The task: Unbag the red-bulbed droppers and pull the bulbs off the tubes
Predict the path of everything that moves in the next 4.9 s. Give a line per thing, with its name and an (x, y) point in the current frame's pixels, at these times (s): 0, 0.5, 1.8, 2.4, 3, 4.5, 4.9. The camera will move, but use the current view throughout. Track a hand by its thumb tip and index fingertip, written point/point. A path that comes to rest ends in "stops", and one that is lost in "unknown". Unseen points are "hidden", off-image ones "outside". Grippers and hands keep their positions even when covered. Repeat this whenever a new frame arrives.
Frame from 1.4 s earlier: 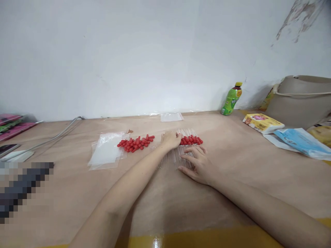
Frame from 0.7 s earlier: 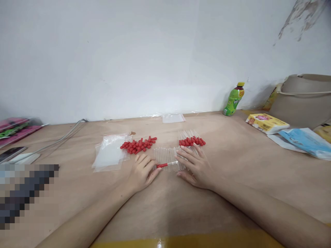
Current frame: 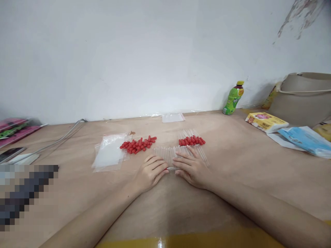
clear dropper tube: (172, 169) (172, 172) (199, 152) hidden hidden hidden hidden
clear dropper tube: hidden hidden hidden hidden hidden (176, 155) (176, 164)
left hand: (167, 171)/(170, 167) (168, 173)/(170, 171) (141, 151)/(144, 143) (154, 137)/(151, 136) (166, 140)/(161, 137) (162, 162)/(162, 160) (164, 167)/(167, 160)
right hand: (177, 170)/(173, 165) (178, 173)/(174, 173) (202, 152)/(198, 150) (194, 156)/(197, 152) (195, 155)/(194, 150) (186, 162)/(183, 146) (180, 166)/(177, 163)

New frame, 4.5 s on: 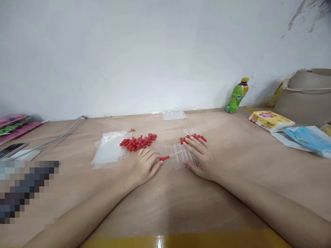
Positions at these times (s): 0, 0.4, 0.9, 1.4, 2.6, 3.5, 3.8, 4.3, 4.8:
red rubber bulb: (164, 158) (166, 161) (168, 164) (169, 168) (126, 129) (128, 134) hidden hidden hidden
clear dropper tube: (176, 154) (176, 162) (175, 166) (173, 168) (172, 150) hidden hidden hidden hidden
red rubber bulb: hidden hidden hidden hidden hidden hidden hidden (193, 138) (185, 134)
clear dropper tube: hidden hidden hidden hidden hidden hidden hidden (185, 133) (175, 130)
left hand: (162, 160)/(162, 158) (164, 165)/(167, 158) (171, 168)/(174, 164) (168, 170)/(172, 167) (128, 131)/(124, 126) (131, 134)/(131, 134) (149, 150)/(150, 149) (157, 163)/(163, 159) (155, 160)/(161, 151)
right hand: (186, 161)/(184, 144) (181, 164)/(178, 161) (177, 169)/(172, 160) (178, 170)/(172, 167) (174, 150)/(173, 153) (163, 167)/(169, 159) (182, 145)/(182, 144) (190, 138)/(191, 141) (189, 137)/(186, 136)

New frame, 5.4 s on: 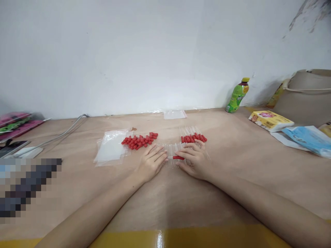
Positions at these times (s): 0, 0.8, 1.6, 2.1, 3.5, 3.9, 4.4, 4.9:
red rubber bulb: (178, 158) (176, 164) (206, 138) (208, 145) hidden hidden (206, 146) (206, 146)
clear dropper tube: (170, 158) (171, 164) (153, 146) (155, 154) hidden hidden hidden hidden
red rubber bulb: hidden hidden hidden hidden (200, 137) (194, 133) (174, 160) (172, 165)
clear dropper tube: hidden hidden hidden hidden (192, 130) (187, 127) (167, 161) (169, 165)
left hand: (166, 159)/(170, 157) (167, 165)/(171, 164) (151, 152)/(156, 146) (153, 155)/(157, 154) (155, 168)/(159, 156) (151, 157)/(155, 150) (164, 163)/(167, 160) (168, 168)/(170, 165)
right hand: (178, 161)/(175, 155) (179, 163)/(175, 162) (201, 139)/(201, 136) (205, 144)/(208, 145) (196, 135)/(199, 138) (198, 136)/(197, 136) (181, 161)/(179, 160) (174, 166)/(172, 164)

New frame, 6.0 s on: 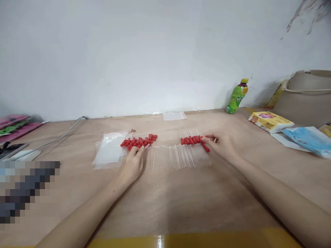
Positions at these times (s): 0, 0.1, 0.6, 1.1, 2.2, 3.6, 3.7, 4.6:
red rubber bulb: (208, 136) (216, 135) (213, 143) (211, 147) stops
clear dropper tube: (146, 147) (147, 148) (150, 152) (149, 155) hidden hidden hidden hidden
red rubber bulb: hidden hidden hidden hidden hidden (173, 167) (174, 168) (216, 139)
clear dropper tube: hidden hidden hidden hidden hidden (171, 167) (171, 168) (147, 149)
left hand: (142, 154)/(146, 147) (142, 156)/(147, 149) (146, 155)/(149, 154) (146, 153)/(150, 150) (149, 153)/(152, 148) (168, 168)/(171, 168) (167, 168)/(170, 168) (143, 155)/(146, 151)
right hand: (204, 137)/(204, 137) (208, 137)/(213, 137) (204, 142)/(211, 146) (208, 138)/(212, 147) unknown

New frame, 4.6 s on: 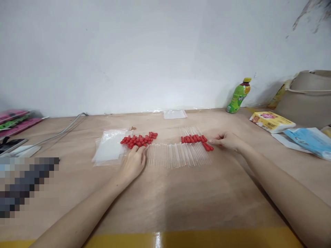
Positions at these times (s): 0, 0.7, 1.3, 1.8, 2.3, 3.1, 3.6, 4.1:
red rubber bulb: (217, 138) (213, 146) stops
red rubber bulb: hidden hidden (205, 138) (203, 130) (180, 158) (175, 164) (179, 166) (219, 128)
clear dropper tube: hidden hidden (199, 131) (196, 123) (171, 159) (172, 164) (172, 166) (148, 145)
left hand: (143, 153)/(146, 149) (149, 151)/(149, 150) (145, 149)/(146, 146) (149, 150)/(151, 144) (167, 160)/(172, 154) (169, 166)/(171, 164) (165, 166)/(169, 164) (146, 149)/(149, 145)
right hand: (208, 142)/(214, 144) (207, 142)/(211, 145) (203, 136)/(206, 141) (204, 131)/(205, 133) (182, 159)/(180, 154) (177, 167)/(174, 164) (183, 166)/(178, 163) (212, 129)/(214, 129)

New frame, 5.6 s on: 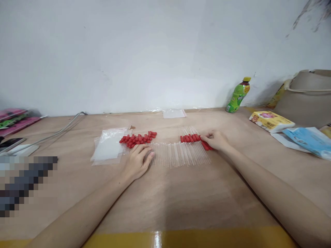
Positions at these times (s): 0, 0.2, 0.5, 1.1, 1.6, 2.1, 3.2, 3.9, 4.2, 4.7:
red rubber bulb: (203, 137) (199, 136) (192, 134) (177, 158) (173, 164) (175, 165) (212, 136) hidden hidden hidden
clear dropper tube: (197, 130) (193, 129) (186, 127) (169, 158) (170, 164) (170, 165) (149, 150) hidden hidden hidden
red-bulbed dropper: hidden hidden hidden (195, 135) (195, 135) (195, 135) (195, 135) (195, 135) (194, 136) (186, 137)
left hand: (153, 153)/(154, 151) (153, 153)/(154, 150) (154, 153)/(158, 143) (167, 160)/(169, 157) (167, 165)/(170, 164) (164, 166)/(169, 164) (152, 158)/(153, 155) (154, 157)/(157, 154) (155, 157)/(159, 153) (155, 155)/(161, 145)

